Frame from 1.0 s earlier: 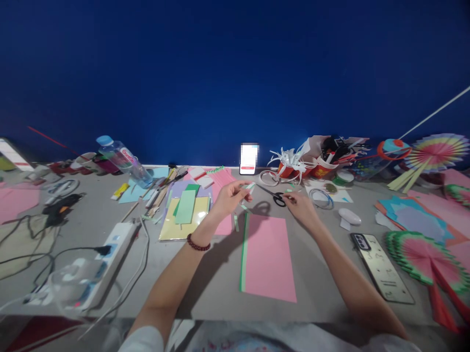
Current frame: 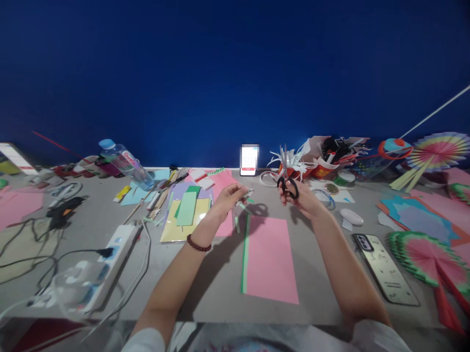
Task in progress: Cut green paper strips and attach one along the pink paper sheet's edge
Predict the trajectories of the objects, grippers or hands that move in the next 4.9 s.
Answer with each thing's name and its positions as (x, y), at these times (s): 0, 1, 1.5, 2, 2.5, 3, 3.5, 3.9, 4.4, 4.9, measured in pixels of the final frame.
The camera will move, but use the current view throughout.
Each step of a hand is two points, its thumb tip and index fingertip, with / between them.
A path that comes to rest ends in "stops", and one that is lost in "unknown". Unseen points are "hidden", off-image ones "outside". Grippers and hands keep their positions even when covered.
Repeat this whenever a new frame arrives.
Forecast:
black-handled scissors: (285, 179) (270, 206) (267, 207) (267, 204) stops
green paper strip: (247, 195) (240, 185) (244, 182) (245, 182) (245, 182) (243, 181) (243, 181) (243, 181) (243, 185) (246, 184)
left hand: (249, 188)/(245, 194) (235, 179)/(236, 180) (240, 182)/(236, 191) (241, 184)/(236, 193) (240, 186)/(238, 193) (239, 185)/(236, 191) (238, 185)/(236, 190) (240, 186)/(242, 189) (245, 184)/(243, 192) (242, 188)/(243, 191)
right hand: (283, 181)/(279, 187) (278, 210)/(269, 220) (277, 210)/(267, 222) (274, 209)/(266, 218) (273, 209)/(266, 217) (269, 210)/(266, 215) (268, 207)/(269, 210) (266, 209)/(267, 212) (263, 211)/(264, 214) (269, 206)/(266, 214)

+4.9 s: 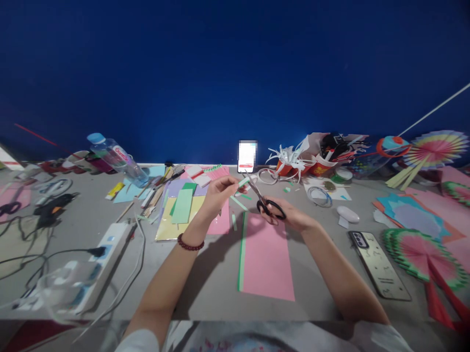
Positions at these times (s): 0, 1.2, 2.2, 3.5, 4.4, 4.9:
black-handled scissors: (262, 200) (262, 200) (262, 200) (262, 200) (264, 198) (274, 189)
right hand: (267, 205)/(264, 213) (265, 208)/(265, 211) (264, 208)/(266, 210) (264, 208)/(266, 210) (270, 203)/(266, 210) (276, 195)/(279, 197)

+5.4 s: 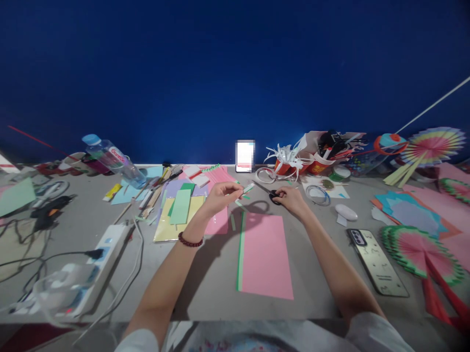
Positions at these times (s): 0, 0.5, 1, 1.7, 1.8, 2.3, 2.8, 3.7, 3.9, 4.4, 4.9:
green paper strip: (248, 188) (254, 205) (251, 192) (237, 187) (237, 186) (240, 189) (246, 197) (249, 196) (249, 195) (252, 192) (257, 201)
left hand: (244, 192)/(244, 196) (248, 205)/(247, 210) (242, 190)/(240, 195) (239, 182)/(235, 185) (240, 182)/(235, 185) (235, 178)/(233, 184) (248, 190)/(245, 194) (252, 191)/(250, 195) (252, 191)/(250, 193) (250, 191)/(252, 192) (251, 192)/(255, 190)
right hand: (274, 199)/(276, 197) (259, 204)/(253, 197) (262, 196)/(261, 199) (249, 191)/(248, 194) (246, 192)/(243, 197) (242, 199)/(246, 207) (249, 192)/(250, 195) (255, 191)/(255, 192) stops

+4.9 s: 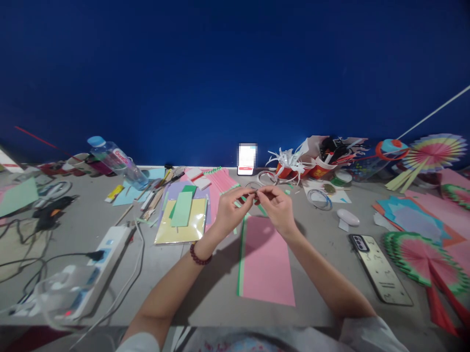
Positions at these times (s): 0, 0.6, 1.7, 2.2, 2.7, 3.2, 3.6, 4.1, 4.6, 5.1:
green paper strip: (259, 205) (258, 207) (257, 199) (259, 199) (256, 198) (250, 214) stops

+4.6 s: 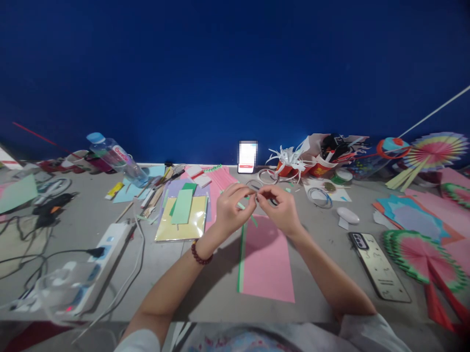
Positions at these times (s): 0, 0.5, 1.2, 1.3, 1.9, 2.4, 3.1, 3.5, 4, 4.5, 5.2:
green paper strip: (253, 214) (250, 213) (260, 185) (262, 184) (287, 173) (351, 163) (370, 160) (350, 162) (290, 182) (272, 192) (270, 204)
white tape backing strip: hidden hidden (244, 181) (244, 180) (236, 176) (215, 171) (302, 150) (301, 158) hidden hidden hidden
left hand: (254, 195)/(256, 197) (254, 195)/(255, 198) (237, 180)/(237, 186) (235, 179)/(235, 185) (222, 177)/(219, 182) (218, 171)/(218, 176) (296, 162)/(296, 164) (297, 162)/(299, 160) (294, 191)/(292, 178) (279, 194)/(282, 187) (277, 197)/(281, 189)
right hand: (260, 196)/(258, 199) (259, 197)/(258, 199) (272, 187)/(273, 190) (274, 186)/(276, 189) (312, 172)/(313, 183) (372, 164)/(372, 174) (400, 160)/(395, 172) (374, 160)/(371, 172) (302, 179)/(302, 184) (284, 189)/(283, 192) (279, 192)/(272, 191)

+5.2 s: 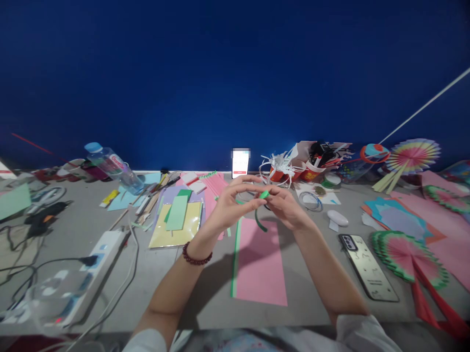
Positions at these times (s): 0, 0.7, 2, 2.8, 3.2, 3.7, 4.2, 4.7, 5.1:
green paper strip: (258, 207) (270, 217) (269, 178) (263, 205) (280, 239) (280, 248) (310, 250) (288, 243) (276, 245)
pink paper sheet with green edge: (258, 259) (258, 259) (258, 259) (258, 259) (258, 259) (258, 259) (260, 261) (256, 244) (256, 239)
left hand: (264, 201)/(267, 193) (261, 196)/(263, 194) (259, 197)/(255, 204) (257, 210)/(258, 213) (259, 213)/(252, 219) (249, 201)/(245, 214) (260, 290)/(264, 265) (236, 249)/(249, 240) (233, 231)/(248, 227)
right hand: (266, 196)/(260, 196) (263, 199)/(264, 195) (279, 180)/(285, 173) (267, 210)/(262, 203) (265, 214)/(261, 218) (265, 221)/(261, 227) (291, 234)/(291, 234) (271, 228)/(276, 232) (258, 234)/(265, 237)

